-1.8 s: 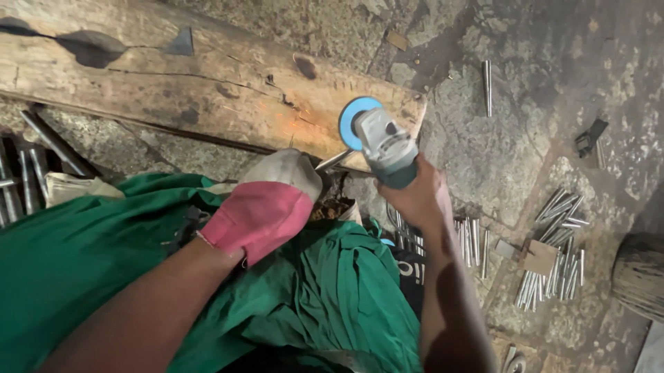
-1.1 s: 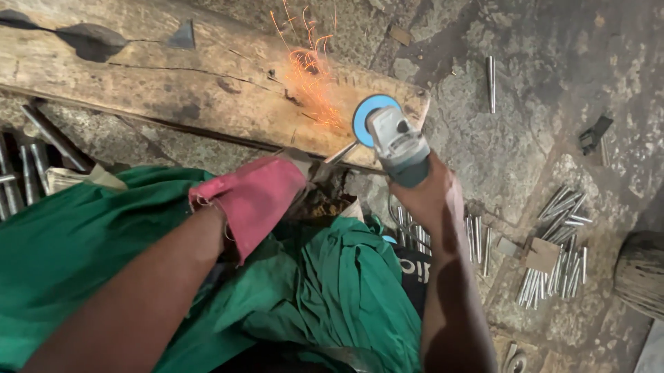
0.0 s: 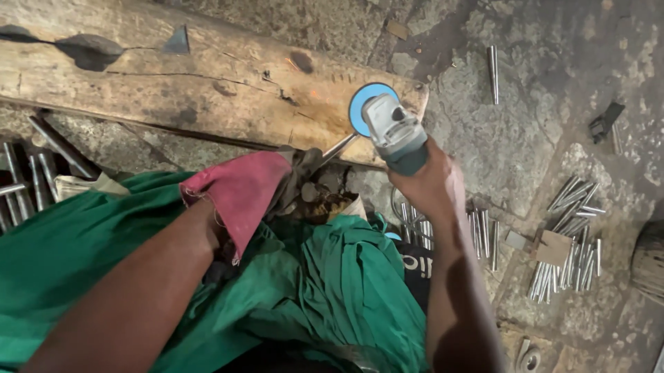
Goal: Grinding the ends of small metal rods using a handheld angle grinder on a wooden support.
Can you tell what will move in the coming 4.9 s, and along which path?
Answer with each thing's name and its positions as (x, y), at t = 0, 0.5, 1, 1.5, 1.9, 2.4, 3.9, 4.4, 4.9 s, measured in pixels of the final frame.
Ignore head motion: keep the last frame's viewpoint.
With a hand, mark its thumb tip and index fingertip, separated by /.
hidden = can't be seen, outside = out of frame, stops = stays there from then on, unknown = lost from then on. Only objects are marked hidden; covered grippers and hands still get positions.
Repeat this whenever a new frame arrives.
angle grinder with blue disc: (392, 130) (403, 145) (402, 138) (386, 143) (385, 143) (381, 149) (381, 153) (390, 150) (392, 143)
short steel rod: (333, 151) (332, 143) (340, 157) (333, 160) (332, 160) (330, 165) (325, 165) (331, 162) (336, 158)
left hand: (256, 191)/(254, 192) (290, 172)/(287, 175) (295, 169)/(293, 175) (307, 170)/(305, 168) (309, 169)/(308, 163) (306, 175)/(305, 169) (295, 174)/(297, 173) (290, 189)/(292, 190) (287, 200)/(286, 202)
right hand: (391, 171)/(410, 139) (400, 184)/(422, 159) (395, 178)/(416, 150) (381, 185)/(400, 158) (380, 185)/(399, 157) (379, 190)/(401, 165) (381, 192)/(404, 160) (386, 189)/(403, 160) (387, 184)/(406, 153)

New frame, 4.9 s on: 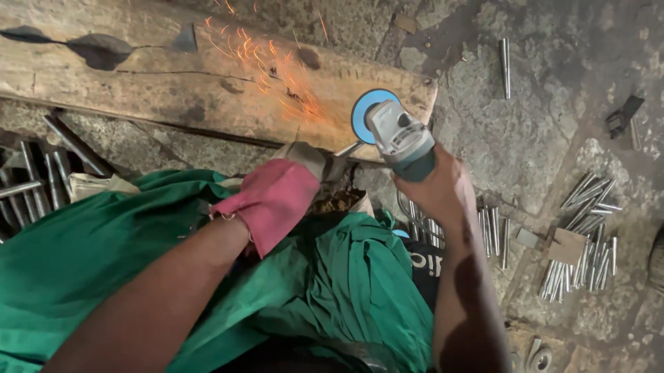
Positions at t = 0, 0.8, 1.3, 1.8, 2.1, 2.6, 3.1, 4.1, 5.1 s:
angle grinder with blue disc: (398, 136) (389, 135) (385, 139) (381, 139) (388, 130) (386, 130) (386, 134) (390, 152) (414, 139)
short steel rod: (344, 152) (340, 151) (337, 159) (333, 157) (335, 150) (336, 146) (332, 144) (330, 147) (335, 154)
left hand: (296, 195)/(295, 197) (256, 210)/(255, 209) (253, 217)/(253, 215) (250, 221)/(249, 219) (249, 223)/(248, 221) (247, 225)/(246, 221) (261, 193)/(260, 189) (277, 178)/(274, 170) (291, 168)/(289, 166)
right hand: (395, 177)/(414, 145) (386, 177)/(407, 146) (386, 181)/(407, 153) (384, 181)/(401, 150) (386, 173)/(406, 142) (386, 172)/(405, 144) (387, 172)/(403, 141) (393, 194)/(412, 155) (404, 182)/(427, 156)

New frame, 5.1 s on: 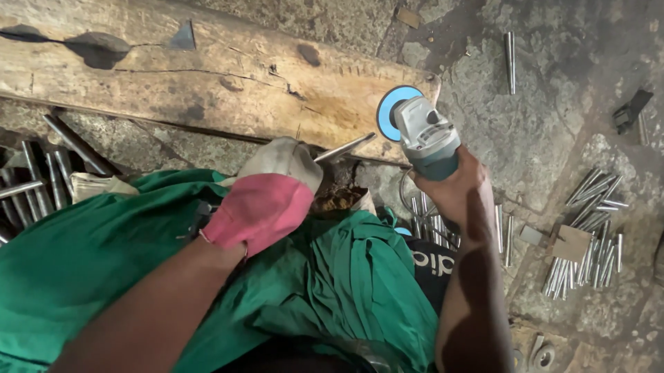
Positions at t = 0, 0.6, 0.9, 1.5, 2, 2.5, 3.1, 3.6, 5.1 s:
angle grinder with blue disc: (423, 134) (396, 139) (392, 130) (386, 142) (382, 139) (401, 134) (402, 123) (413, 139) (401, 126)
short steel rod: (342, 149) (332, 152) (332, 150) (328, 155) (325, 152) (340, 142) (336, 140) (340, 134) (343, 140)
left hand: (298, 163)/(296, 162) (307, 159)/(301, 167) (303, 153)/(299, 162) (294, 181)/(297, 177) (278, 181)/(280, 179) (253, 188)/(255, 186) (247, 195)/(248, 192) (282, 171)/(281, 168) (303, 153)/(297, 141)
right hand: (413, 177)/(437, 152) (393, 182)/(410, 149) (392, 174)/(410, 147) (389, 182)/(414, 148) (387, 181)/(409, 142) (398, 176)/(418, 141) (400, 169)/(420, 138) (413, 182)/(432, 150) (394, 167)/(413, 140)

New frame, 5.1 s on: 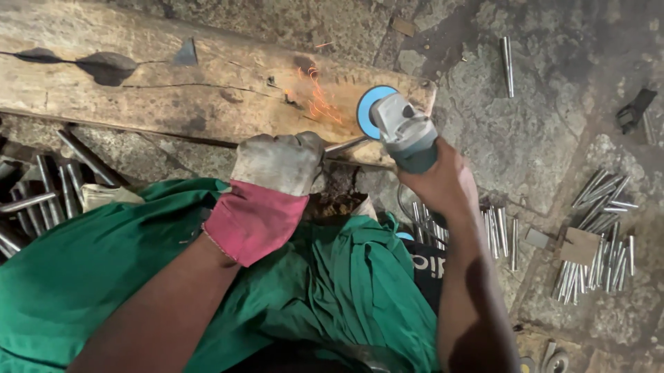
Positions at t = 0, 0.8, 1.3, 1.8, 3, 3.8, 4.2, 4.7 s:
angle grinder with blue disc: (403, 130) (398, 137) (403, 139) (400, 130) (419, 131) (415, 147) (395, 144) (387, 138)
short steel rod: (343, 145) (338, 147) (341, 145) (337, 125) (246, 110) (310, 139) (326, 146) (330, 146)
left hand: (305, 159)/(299, 148) (314, 160)/(306, 160) (306, 154)/(302, 159) (313, 173)/(310, 167) (234, 143)/(234, 138) (262, 126)/(263, 126) (286, 135)/(290, 146) (300, 145)/(301, 151)
right hand: (397, 170)/(416, 143) (397, 180)/(419, 153) (399, 181)/(422, 156) (399, 170)/(422, 141) (409, 174)/(437, 151) (412, 188)/(441, 156) (394, 188)/(414, 158) (386, 182)/(409, 146)

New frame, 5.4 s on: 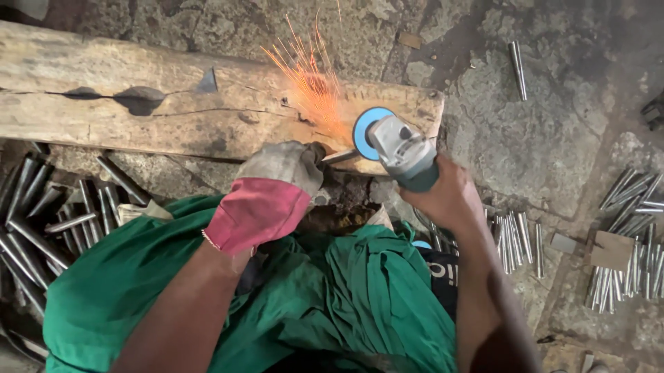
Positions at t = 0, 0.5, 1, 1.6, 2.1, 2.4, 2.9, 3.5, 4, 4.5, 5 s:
angle grinder with blue disc: (400, 149) (405, 155) (402, 149) (387, 148) (385, 152) (396, 141) (398, 143) (415, 149) (395, 155) (388, 151) (387, 144)
left hand: (311, 169)/(312, 164) (295, 170)/(296, 167) (293, 170)/(297, 166) (306, 188)/(306, 175) (308, 203)/(317, 180) (314, 201)/(318, 188) (310, 209)/(316, 196) (314, 175)/(308, 178) (317, 201)/(324, 181) (305, 193)/(306, 184) (283, 202)/(289, 201)
right hand: (401, 188)/(430, 160) (406, 197)/(432, 165) (401, 194)/(432, 160) (391, 191)/(418, 158) (391, 193)/(417, 155) (397, 185)/(423, 153) (397, 185)/(420, 155) (410, 189)/(437, 159) (398, 197)/(423, 169) (393, 193)/(415, 160) (389, 187)/(413, 150)

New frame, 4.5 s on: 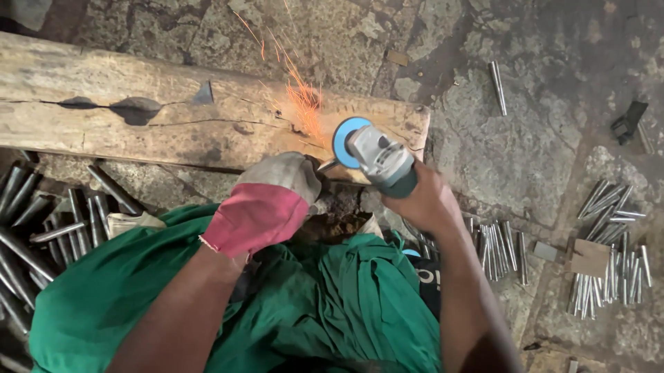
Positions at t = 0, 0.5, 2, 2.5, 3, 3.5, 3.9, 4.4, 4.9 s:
angle grinder with blue disc: (379, 157) (377, 151) (359, 160) (394, 152) (382, 165) (372, 167) (362, 171) (357, 165) (354, 169)
short steel rod: (326, 167) (323, 161) (311, 170) (323, 172) (327, 176) (322, 181) (319, 184) (317, 179) (311, 182)
left hand: (299, 198)/(299, 189) (277, 207)/(283, 206) (288, 200)/(289, 199) (254, 212)/(256, 213) (275, 221)/(277, 224) (280, 225)/(278, 228) (282, 223)/(277, 228) (280, 221)/(274, 228) (269, 221)/(265, 225)
right hand: (384, 198)/(405, 166) (380, 193)/(403, 157) (370, 203)/(393, 159) (395, 194)/(417, 166) (388, 206)/(410, 175) (379, 208)/(401, 171) (377, 212)/(394, 176) (372, 206)/(391, 170) (374, 206)/(390, 164)

